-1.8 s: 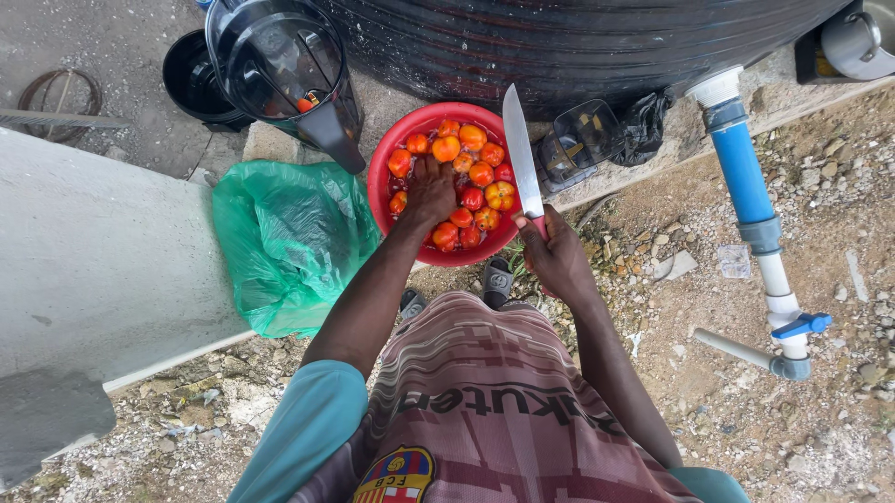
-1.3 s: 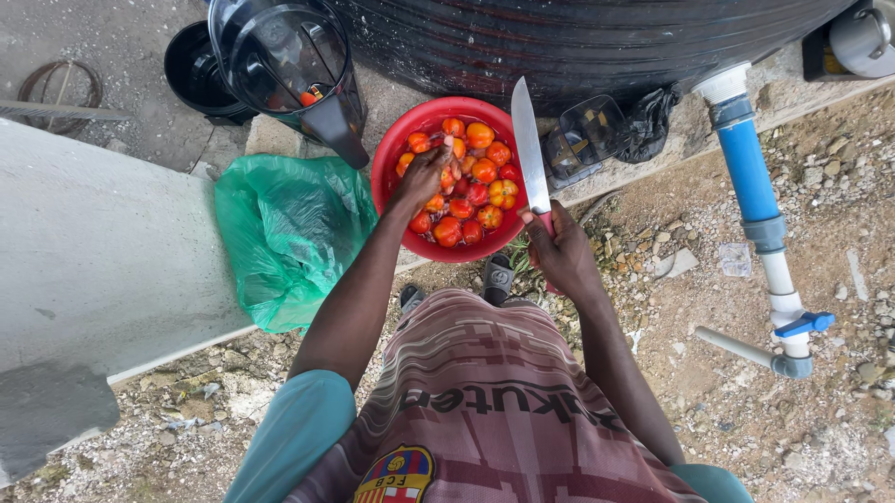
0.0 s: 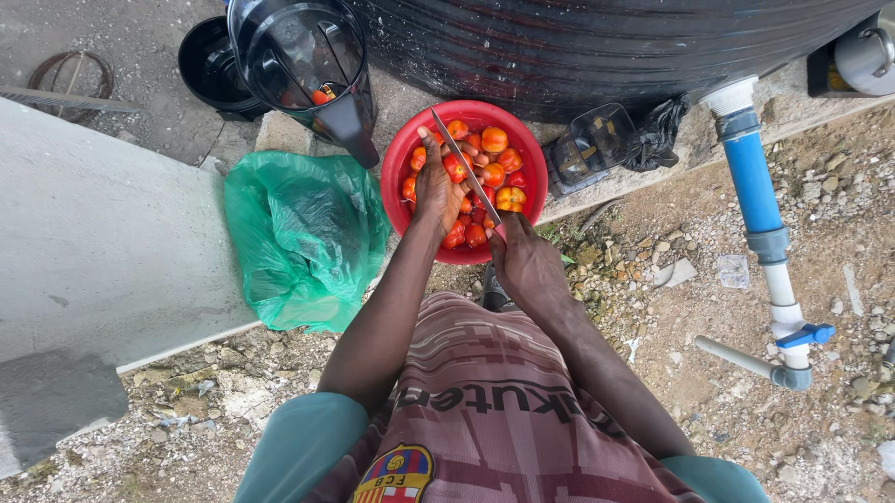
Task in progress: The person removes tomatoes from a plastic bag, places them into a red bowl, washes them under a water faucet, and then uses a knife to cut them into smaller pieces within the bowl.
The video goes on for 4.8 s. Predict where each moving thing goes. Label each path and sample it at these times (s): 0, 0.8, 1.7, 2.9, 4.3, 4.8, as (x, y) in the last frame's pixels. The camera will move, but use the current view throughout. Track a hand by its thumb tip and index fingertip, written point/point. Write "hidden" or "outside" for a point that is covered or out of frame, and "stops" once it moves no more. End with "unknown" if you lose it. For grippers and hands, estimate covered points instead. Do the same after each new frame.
red-handled kitchen knife: (480, 193) (472, 176) (480, 195) (478, 185) (520, 195) (523, 197)
red tomato: (454, 168) (470, 172) (459, 169) (468, 172) (309, 24) (333, 88)
left hand: (420, 134)/(468, 153) (433, 141)/(480, 156) (424, 138)/(466, 148) (441, 144)/(483, 146) (344, 42)/(323, 5) (464, 179)/(458, 165)
right hand: (494, 238)/(504, 221) (485, 212)/(497, 187) (490, 238)/(501, 233) (483, 214)/(498, 204) (518, 223)/(505, 229) (519, 225)/(505, 231)

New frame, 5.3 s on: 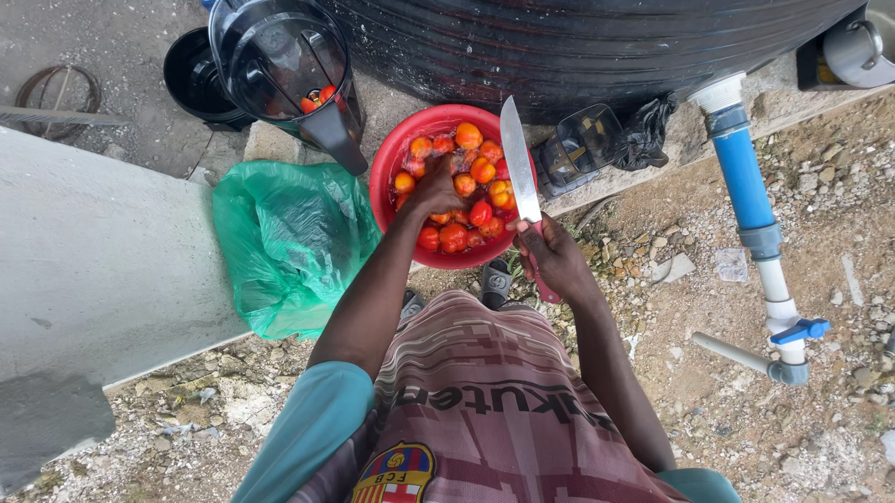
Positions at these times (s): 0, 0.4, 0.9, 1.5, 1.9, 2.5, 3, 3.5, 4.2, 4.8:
red-handled kitchen knife: (526, 196) (527, 195) (528, 193) (533, 193) (533, 194) (532, 192) (532, 192) (534, 194) (521, 186) (480, 182)
yellow-orange tomato: hidden hidden hidden hidden hidden (455, 166) hidden hidden (443, 153) (454, 153)
left hand: (475, 196)/(458, 158) (459, 174)/(448, 144) (457, 179)/(441, 136) (459, 180)/(440, 149) (466, 168)/(459, 167) (464, 181)/(464, 162) (462, 173)/(458, 154) (468, 183)/(466, 174) (431, 129)/(454, 138) (418, 128)/(461, 131)
right hand: (522, 223)/(510, 230) (523, 222)/(510, 228) (524, 220)/(512, 227) (528, 219)/(514, 227) (527, 220)/(514, 226) (528, 219)/(515, 225) (529, 219)/(515, 226) (529, 221)/(515, 225) (516, 226)/(512, 220) (490, 229)/(498, 213)

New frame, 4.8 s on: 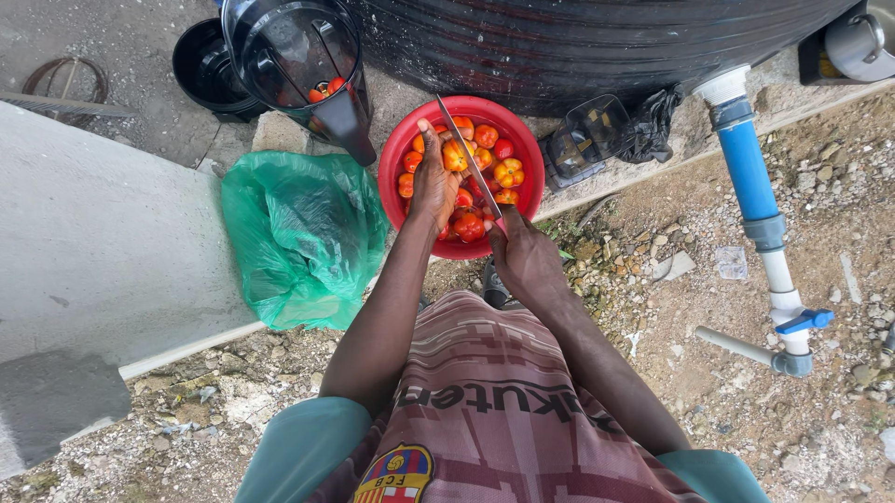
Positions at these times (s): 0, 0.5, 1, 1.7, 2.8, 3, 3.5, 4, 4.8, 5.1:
red-handled kitchen knife: (482, 183) (473, 178) (481, 176) (481, 188) (491, 172) (519, 170) (511, 185) (523, 185) (525, 192) (528, 192)
yellow-orange tomato: (456, 155) (465, 155) (467, 169) (457, 160) (455, 169) (424, 126) (308, 68) (326, 93) hidden hidden
left hand: (421, 129)/(463, 133) (433, 132)/(473, 138) (444, 145)/(475, 148) (434, 130)/(457, 134) (437, 158)/(469, 131) (404, 125)/(425, 88) (283, 39)/(271, 4) (458, 161)/(455, 139) (468, 191)/(452, 165) (461, 170)/(456, 168)
right hand: (493, 229)/(501, 214) (483, 222)/(494, 212) (492, 213)/(501, 193) (487, 229)/(497, 222) (494, 207)/(484, 210) (513, 202)/(498, 209) (510, 214)/(496, 220) (518, 212)/(502, 217) (522, 217)/(506, 223) (523, 218)/(507, 224)

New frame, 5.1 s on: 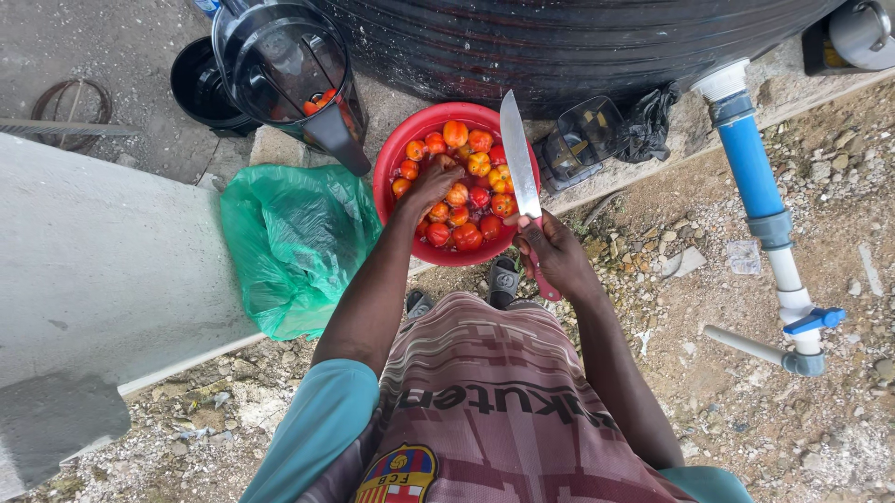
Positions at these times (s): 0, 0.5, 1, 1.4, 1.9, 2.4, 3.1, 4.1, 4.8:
red-handled kitchen knife: (527, 193) (527, 193) (526, 192) (526, 192) (526, 192) (526, 194) (487, 189) (472, 173) (512, 182)
orange-red tomato: hidden hidden hidden hidden (439, 158) (454, 174) (452, 166) (472, 171) (465, 181)
left hand: (461, 171)/(457, 169) (464, 174)/(455, 168) (454, 168)/(449, 158) (463, 172)/(445, 151) (456, 152)/(455, 157) (453, 192)/(454, 167) (429, 148)/(457, 141) (453, 155)/(480, 142) (441, 179)/(479, 145)
right hand: (523, 219)/(507, 225) (521, 219)/(507, 225) (523, 217)/(507, 224) (522, 217)/(507, 223) (522, 219)/(508, 226) (521, 219)/(507, 226) (494, 236)/(503, 229) (477, 212)/(495, 201) (511, 212)/(499, 222)

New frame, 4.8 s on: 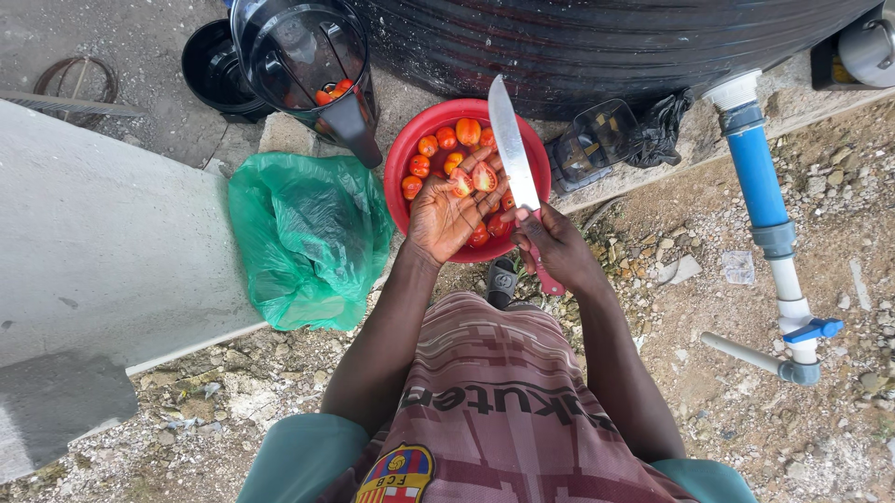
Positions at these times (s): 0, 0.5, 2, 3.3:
red-handled kitchen knife: (522, 183) (529, 199) (538, 200) (540, 201)
orange-red tomato: (473, 180) (297, 9) (323, 78) (323, 78)
left hand: (452, 177)/(490, 145) (298, 17)/outside (468, 155)/(456, 153) (465, 143)/(469, 130)
right hand: (520, 213)/(506, 223) (526, 224)/(509, 234) (533, 225)/(519, 236) (535, 226)/(519, 236)

